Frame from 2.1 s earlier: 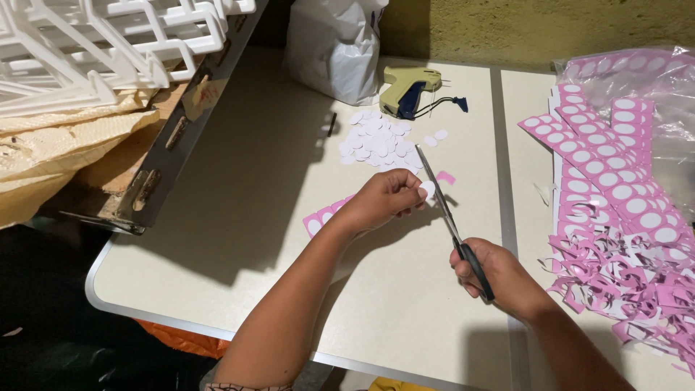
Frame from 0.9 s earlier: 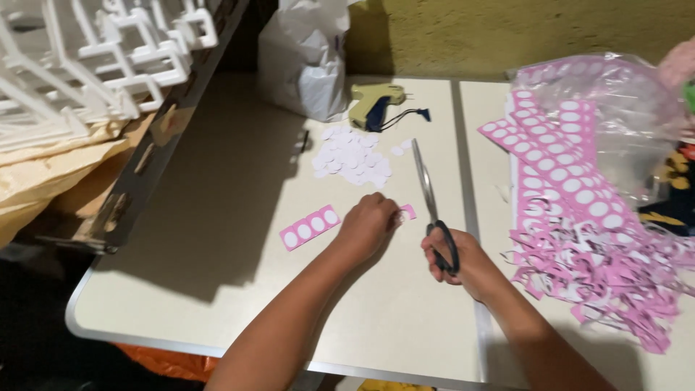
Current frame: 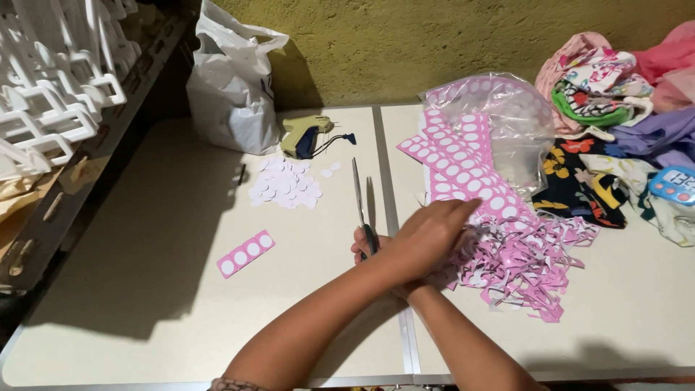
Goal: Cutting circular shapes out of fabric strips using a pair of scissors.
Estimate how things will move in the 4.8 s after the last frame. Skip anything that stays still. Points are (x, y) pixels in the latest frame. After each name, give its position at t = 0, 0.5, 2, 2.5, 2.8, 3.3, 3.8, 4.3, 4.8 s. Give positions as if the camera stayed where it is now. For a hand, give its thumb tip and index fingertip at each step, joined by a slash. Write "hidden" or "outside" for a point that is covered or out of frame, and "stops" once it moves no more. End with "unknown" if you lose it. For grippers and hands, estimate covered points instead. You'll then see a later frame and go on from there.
black-handled scissors: (363, 217) (368, 218) (339, 241) (340, 241) (339, 240) (338, 241) (342, 239) (346, 234) (365, 216)
pink strip with white ovals: (245, 254) hidden (296, 205) (298, 206) (299, 206) (297, 207) (298, 208) (298, 211) (281, 216)
small pink piece with one white circle: hidden hidden (319, 195) (320, 195) (321, 195) (319, 196) (316, 197) (315, 209) (319, 212)
left hand: (465, 229)/(476, 200) (268, 245)/(264, 221) (307, 219)/(279, 181) (309, 219)/(279, 180) (309, 220)/(280, 181) (307, 219)/(278, 180) (304, 219)/(277, 181) (303, 220)/(278, 183) (288, 228)/(281, 216)
right hand: (358, 224)/(356, 245) (365, 233)/(363, 250) (351, 255)/(347, 275) (349, 257)/(349, 276) (351, 257)/(349, 276) (351, 255)/(350, 276) (347, 257)/(354, 277) (353, 254)/(354, 273) (363, 223)/(362, 249)

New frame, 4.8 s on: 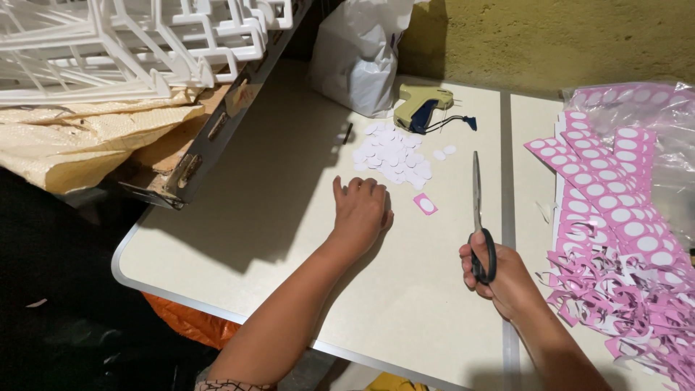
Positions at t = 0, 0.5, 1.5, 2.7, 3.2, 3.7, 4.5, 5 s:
black-handled scissors: (479, 222) (476, 224) (460, 222) stops
pink strip with white ovals: (377, 195) (355, 193) stops
small pink piece with one white circle: (425, 204) (428, 195) (436, 175) (443, 183) (441, 185) stops
left hand: (386, 213)/(382, 198) (426, 214)/(432, 198) (426, 180)/(427, 170) (439, 188)/(441, 194) (438, 191)/(437, 196) stops
right hand: (476, 229)/(463, 255) (475, 230)/(461, 257) (473, 242)/(440, 257) (478, 259)/(433, 258) (481, 260)/(437, 261) (484, 258)/(439, 263) (477, 255)/(444, 262) (481, 257)/(446, 262)

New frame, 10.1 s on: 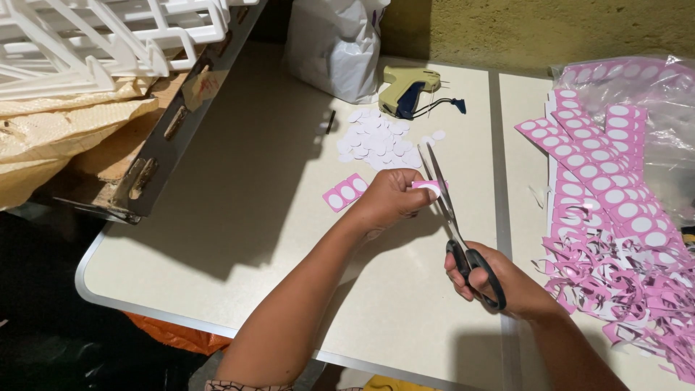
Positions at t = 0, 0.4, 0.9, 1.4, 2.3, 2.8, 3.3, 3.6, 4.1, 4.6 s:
small pink piece with one white circle: (428, 189) (422, 192) (440, 175) (440, 187) (432, 190) (426, 193) (424, 193) (440, 179) (443, 187) (445, 184)
left hand: (431, 198)/(424, 201) (423, 201)/(420, 204) (445, 185)/(446, 188) (444, 197)/(443, 200) (434, 201)/(425, 205) (429, 205)/(419, 207) (427, 206)/(415, 207) (443, 187)/(438, 198) (443, 192)/(441, 203) (445, 189)/(437, 203)
right hand: (487, 272)/(445, 269) (480, 275)/(446, 274) (471, 262)/(441, 256) (496, 276)/(438, 264) (492, 278)/(444, 267) (490, 280)/(446, 271) (487, 280)/(447, 273) (478, 268)/(446, 263) (467, 271)/(441, 265) (489, 270)/(442, 262)

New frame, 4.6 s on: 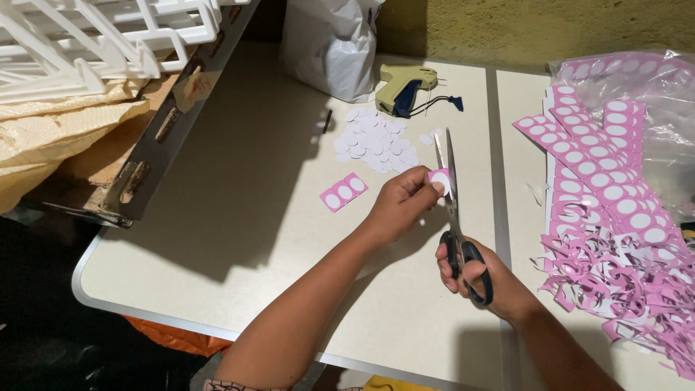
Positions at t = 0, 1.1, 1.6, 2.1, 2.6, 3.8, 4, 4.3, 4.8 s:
small pink piece with one white circle: (440, 181) (428, 185) (425, 186) (433, 175) (443, 186) stops
left hand: (440, 187)/(431, 201) (427, 189)/(419, 201) (422, 192)/(413, 202) (438, 182)/(436, 186) (446, 195)/(439, 199) (443, 200)/(435, 204) stops
right hand: (484, 267)/(438, 259) (472, 264)/(445, 264) (472, 266)/(448, 265) (458, 263)/(446, 258) (482, 264)/(446, 260) (480, 273)/(446, 261) (481, 272)/(447, 262) stops

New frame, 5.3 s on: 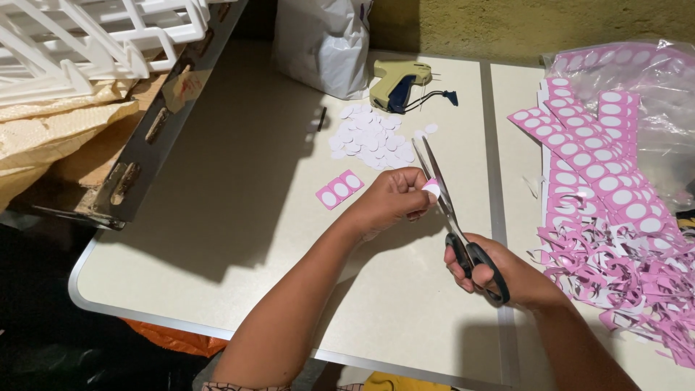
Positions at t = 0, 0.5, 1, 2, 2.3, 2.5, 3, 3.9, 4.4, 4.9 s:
small pink piece with one white circle: (431, 190) (425, 191) (428, 178) (426, 193) (421, 196) (417, 198) (427, 182) (430, 190) (427, 191) (424, 194)
left hand: (433, 201)/(423, 202) (426, 204)/(417, 203) (434, 185)/(428, 191) (430, 204)/(419, 206) (425, 207)/(413, 210) (423, 208)/(410, 212) (432, 187)/(425, 191) (434, 200)/(424, 202) (433, 199)/(424, 201) (428, 206)/(418, 206)
right hand: (484, 274)/(449, 265) (484, 276)/(452, 266) (456, 262)/(436, 258) (480, 281)/(446, 267) (482, 283)/(449, 269) (482, 283)/(452, 270) (469, 266)/(449, 257) (485, 282)/(446, 264) (481, 280)/(445, 266) (486, 287)/(452, 271)

